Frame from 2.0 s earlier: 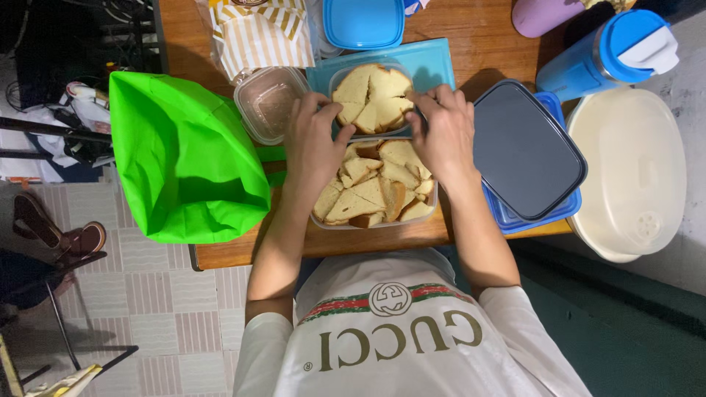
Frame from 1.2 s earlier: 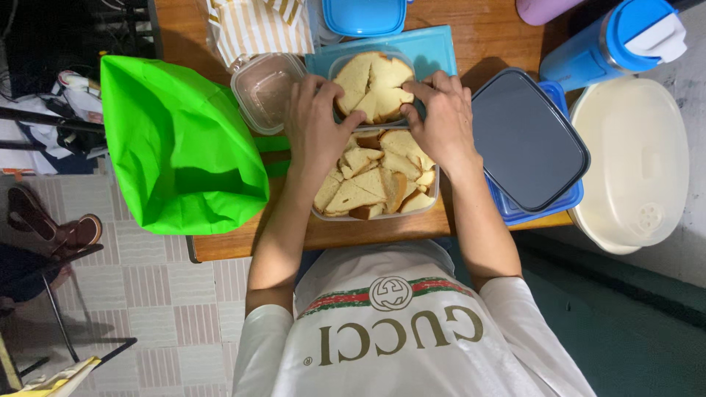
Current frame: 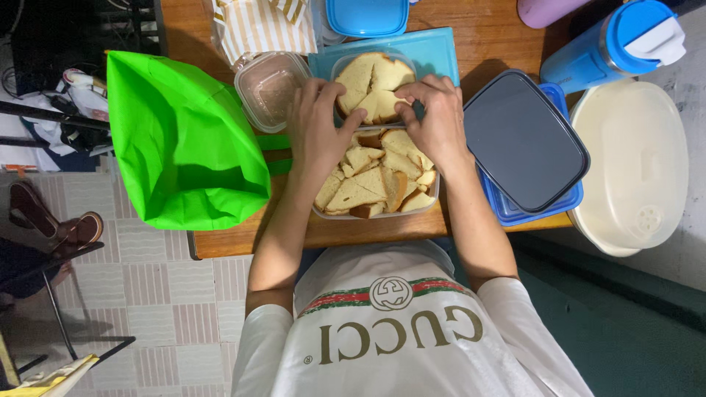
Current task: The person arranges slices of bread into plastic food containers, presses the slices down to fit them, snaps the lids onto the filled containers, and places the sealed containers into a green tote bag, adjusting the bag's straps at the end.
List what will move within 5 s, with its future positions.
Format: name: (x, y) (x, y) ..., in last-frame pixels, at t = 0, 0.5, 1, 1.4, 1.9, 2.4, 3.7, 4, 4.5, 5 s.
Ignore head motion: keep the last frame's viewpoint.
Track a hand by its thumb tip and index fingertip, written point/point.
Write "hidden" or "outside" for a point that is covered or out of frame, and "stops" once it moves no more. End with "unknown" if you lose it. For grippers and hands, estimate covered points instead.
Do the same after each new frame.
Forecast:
small bread wedge: (387, 104) (383, 106) (384, 107) (398, 105) (388, 115) (386, 128) stops
left hand: (362, 113)/(343, 94) (360, 120)/(342, 98) (359, 116)/(337, 83) (367, 114)/(352, 81) (364, 125)/(355, 86) (374, 133)/(383, 109) (377, 136)/(381, 122) (373, 139)/(377, 123) (373, 139)/(375, 122) (354, 136)/(350, 99)
right hand: (401, 106)/(399, 93) (384, 114)/(394, 94) (386, 112)/(394, 100) (404, 96)/(406, 86) (395, 104)/(394, 95) (394, 122)/(397, 111) (407, 123)/(404, 115) (399, 125)/(404, 120) (391, 130)/(398, 121) (394, 127)/(397, 118)

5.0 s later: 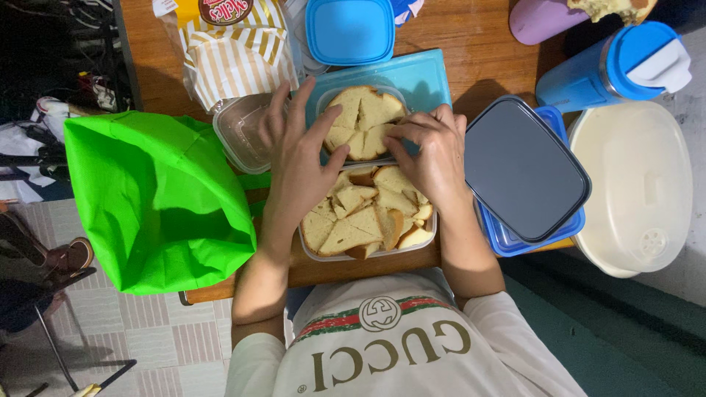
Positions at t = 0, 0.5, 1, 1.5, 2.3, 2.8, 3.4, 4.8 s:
small bread wedge: (376, 141) (376, 142) (371, 145) hidden hidden hidden hidden (359, 137)
left hand: (345, 152)/(340, 114) (331, 143)/(324, 128) (331, 151)/(326, 129) (330, 146)/(324, 125) (332, 143)/(327, 124) (326, 142)/(325, 124) (323, 139)/(321, 126) (332, 138)/(327, 115)
right hand: (387, 141)/(391, 132) (387, 137)/(391, 130) (370, 154)/(368, 141) (349, 155)/(339, 144) (360, 155)/(347, 147) (358, 165)/(341, 147) (357, 165)/(328, 146) (375, 121)/(344, 95)

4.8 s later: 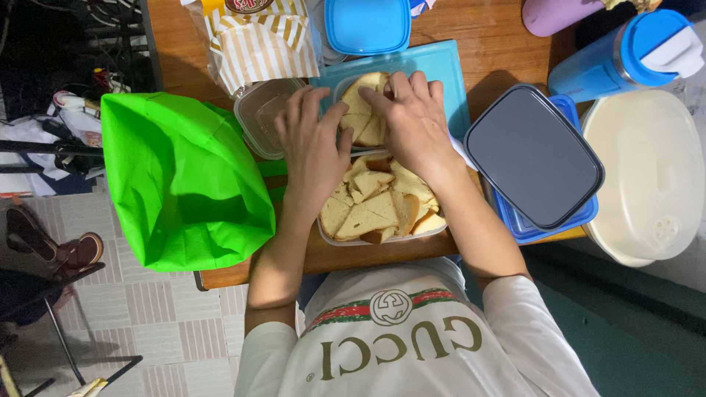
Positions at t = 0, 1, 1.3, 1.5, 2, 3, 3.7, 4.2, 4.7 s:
left hand: (348, 132)/(344, 109) (355, 128)/(352, 108) (357, 127)/(353, 108) (357, 127)/(353, 108) (358, 127)/(354, 108) (364, 112)/(359, 108) (360, 81)/(356, 68) (362, 74)/(354, 49) (350, 68)/(351, 52)
right hand: (392, 114)/(362, 88) (399, 103)/(375, 74) (405, 107)/(387, 80) (410, 108)/(390, 76) (410, 104)/(387, 75) (406, 108)/(396, 90) (390, 89)/(384, 69) (388, 94)/(383, 77) (397, 86)/(391, 75)

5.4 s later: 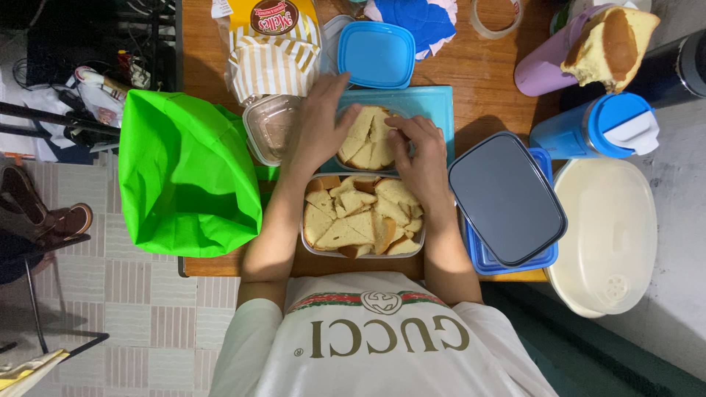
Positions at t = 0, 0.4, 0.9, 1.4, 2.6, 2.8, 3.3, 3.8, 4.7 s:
striped bread bag: (275, 44) (263, 81) stops
crusty bread piece: (395, 191) (395, 191) (395, 191) (395, 191) (395, 191) (395, 191) (395, 191) (404, 202) (358, 167)
left hand: (357, 105)/(345, 73) (344, 100)/(326, 66) (353, 123)/(350, 100) (360, 143)/(351, 111) (372, 144)/(359, 115) (384, 175)/(372, 163) (399, 211)/(383, 190) (406, 213)/(396, 193) (356, 173)/(339, 138)
right hand: (393, 133)/(390, 121) (393, 131)/(392, 120) (393, 133)/(391, 121) (397, 133)/(395, 121) (397, 134)/(395, 122) (397, 136)/(395, 123) (397, 137)/(395, 124) (399, 138)/(398, 126) (373, 179)/(374, 150)

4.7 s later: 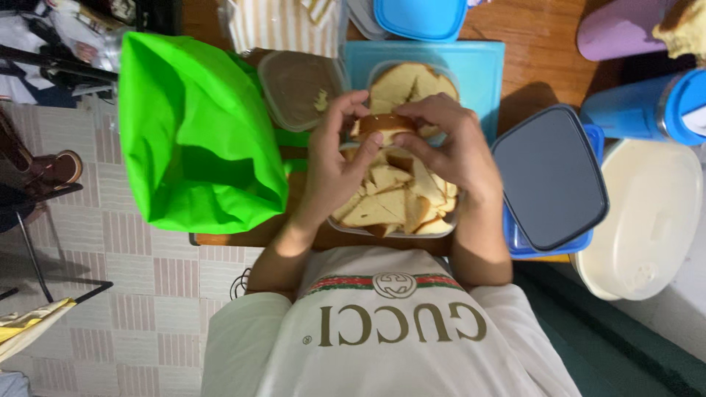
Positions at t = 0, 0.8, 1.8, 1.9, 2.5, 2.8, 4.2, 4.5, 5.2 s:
crusty bread piece: (384, 128) (309, 89) (308, 84) stops
large triangular bread slice: (375, 210) (375, 210) (375, 210) (375, 210) (375, 210) (376, 207) (367, 158) (339, 99) (329, 97)
left hand: (379, 134)/(363, 92) (359, 133)/(360, 124) (350, 134)/(355, 120) (350, 134)/(355, 120) (361, 158)/(364, 138) (358, 162)/(362, 143) (363, 169)/(346, 135) (330, 108)/(319, 86) (320, 111)/(314, 77)
right hand: (397, 141)/(401, 108) (340, 81)/(325, 68) (330, 77)/(327, 71) (331, 77)/(328, 72) (381, 131)/(379, 126) (407, 228)/(395, 206) (397, 173)/(385, 138) (360, 103)/(351, 73) (335, 88)/(325, 67)

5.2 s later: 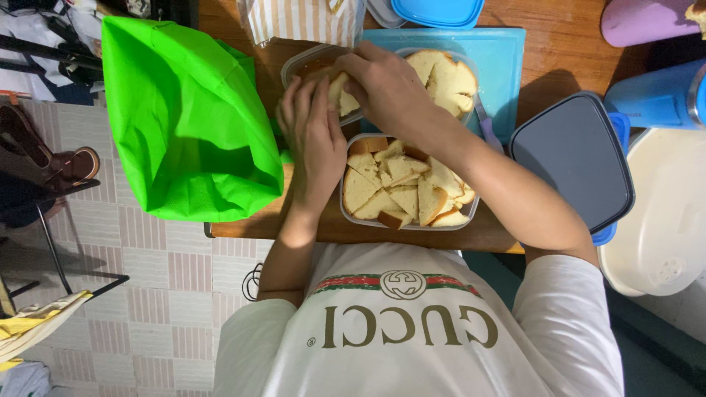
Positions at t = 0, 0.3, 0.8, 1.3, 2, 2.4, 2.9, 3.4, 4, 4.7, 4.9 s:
green tote bag: (190, 121) (190, 121) (190, 121) (221, 121) (227, 118) stops
large triangular bread slice: (341, 95) (339, 94) (329, 99) (327, 105) (336, 97) stops
triangular bread piece: (443, 178) (443, 178) (443, 178) (443, 178) (443, 178) hidden hidden hidden (447, 166) (414, 149) (399, 143)
left hand: (331, 109)/(325, 74) (328, 109)/(323, 73) (312, 138)/(279, 105) (311, 150)/(295, 123) (386, 173)/(389, 152) (404, 176)/(411, 152) (401, 174)/(407, 146) (399, 173)/(406, 145) (416, 172)/(410, 148) (405, 170)/(398, 143) (391, 160)/(384, 134)
right hand: (347, 85)/(337, 64) (346, 86)/(336, 64) (353, 85)/(341, 72) (351, 91)/(338, 79) (381, 113)/(375, 92) (424, 188)/(429, 158) (418, 175)/(431, 151) (428, 170)/(434, 146) (453, 174)/(460, 152) (425, 160)/(441, 116) (408, 144)/(415, 104)

